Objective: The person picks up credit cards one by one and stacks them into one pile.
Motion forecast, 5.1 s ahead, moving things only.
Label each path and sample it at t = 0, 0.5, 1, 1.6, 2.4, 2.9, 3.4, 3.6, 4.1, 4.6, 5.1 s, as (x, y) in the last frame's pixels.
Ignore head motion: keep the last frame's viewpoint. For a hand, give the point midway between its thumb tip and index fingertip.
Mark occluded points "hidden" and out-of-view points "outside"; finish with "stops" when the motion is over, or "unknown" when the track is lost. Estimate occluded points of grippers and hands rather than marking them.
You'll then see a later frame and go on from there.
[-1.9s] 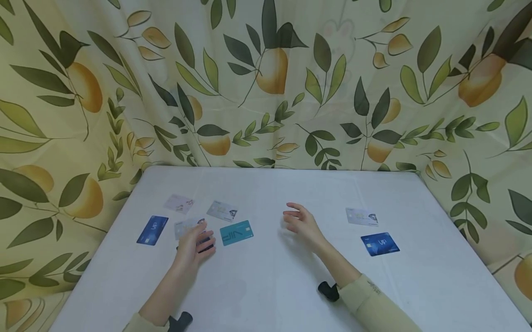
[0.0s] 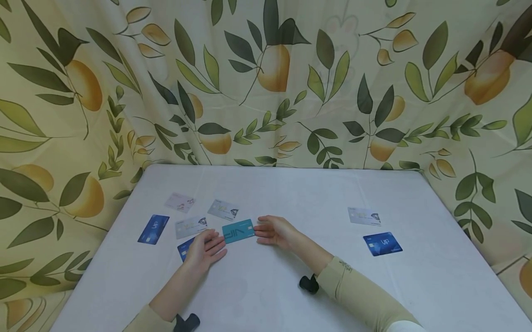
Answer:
teal VIP card: (239, 231) (239, 231) (240, 231) (248, 225) (274, 213) (284, 213) (285, 216) stops
left hand: (226, 231) (229, 231) (231, 231) (242, 228) (268, 215) (279, 215) (282, 218) stops
right hand: (269, 218) (269, 220) (269, 223) (274, 222) (298, 213) (309, 214) (310, 218) stops

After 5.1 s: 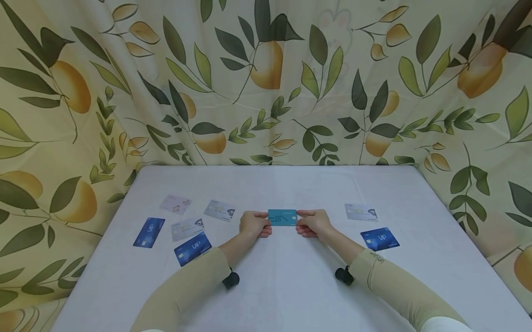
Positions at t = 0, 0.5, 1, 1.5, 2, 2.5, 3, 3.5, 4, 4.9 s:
dark blue VIP card: (380, 239) (380, 239) (380, 239) (380, 239) (380, 239) (380, 239) (380, 238) (379, 240) (378, 240) (369, 231)
left hand: (279, 218) (278, 217) (298, 224) (326, 231) (353, 231) (370, 235) (372, 236) (370, 236) (371, 236) (362, 231)
right hand: (306, 217) (312, 215) (344, 215) (385, 222) (405, 230) (412, 232) (408, 233) (404, 234) (402, 236) (395, 232)

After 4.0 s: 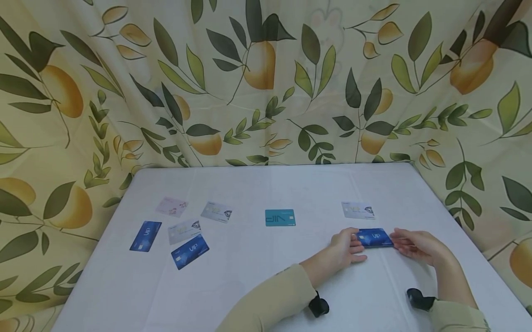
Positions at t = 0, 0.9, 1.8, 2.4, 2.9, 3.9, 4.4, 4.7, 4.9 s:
dark blue VIP card: (374, 238) (365, 229) (338, 213) (314, 210) (295, 214) (280, 216) stops
left hand: (368, 234) (359, 229) (333, 214) (309, 213) (291, 216) (276, 218) stops
right hand: (398, 234) (392, 229) (366, 214) (341, 212) (321, 215) (304, 217) stops

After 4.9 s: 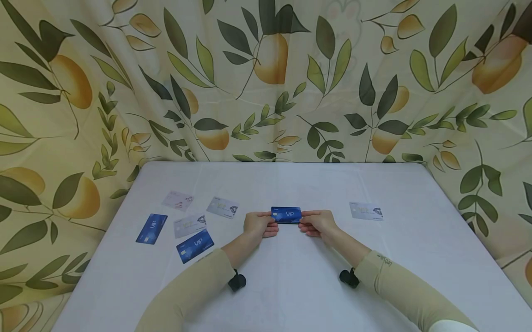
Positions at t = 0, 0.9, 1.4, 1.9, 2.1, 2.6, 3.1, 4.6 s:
left hand: (282, 216) (284, 217) (283, 217) (282, 216) (282, 215) (295, 209) (321, 211) (359, 209)
right hand: (311, 216) (310, 218) (310, 217) (312, 216) (318, 215) (344, 215) (369, 213) (399, 211)

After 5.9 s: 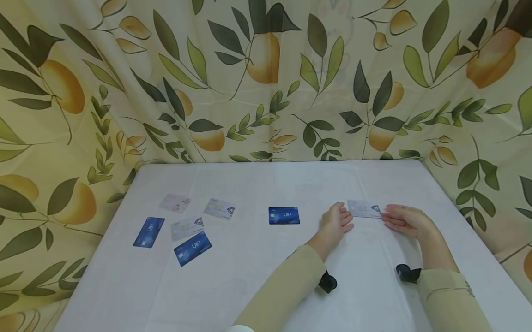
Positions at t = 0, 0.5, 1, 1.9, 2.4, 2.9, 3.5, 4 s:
silver card with diamond picture: (364, 209) (362, 210) (361, 211) (358, 214) (354, 213) (347, 209) (331, 206) (313, 208)
left hand: (355, 206) (352, 206) (352, 206) (352, 213) (349, 213) (340, 209) (325, 209) (308, 212)
right hand: (393, 207) (392, 208) (391, 211) (386, 216) (381, 216) (372, 212) (356, 210) (339, 211)

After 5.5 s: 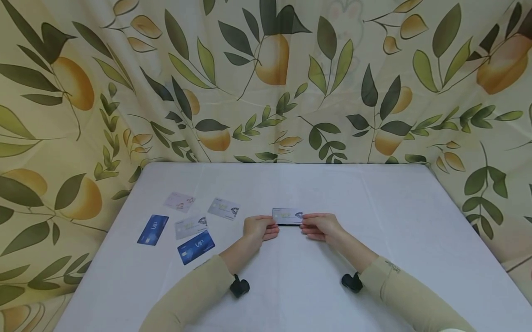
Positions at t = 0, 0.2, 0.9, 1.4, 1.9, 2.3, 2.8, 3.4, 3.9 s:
left hand: (284, 219) (283, 219) (284, 220) (284, 221) (284, 221) (284, 221) (277, 215) (236, 215) (202, 229)
right hand: (312, 218) (312, 218) (312, 219) (312, 219) (311, 220) (311, 221) (311, 215) (294, 212) (267, 222)

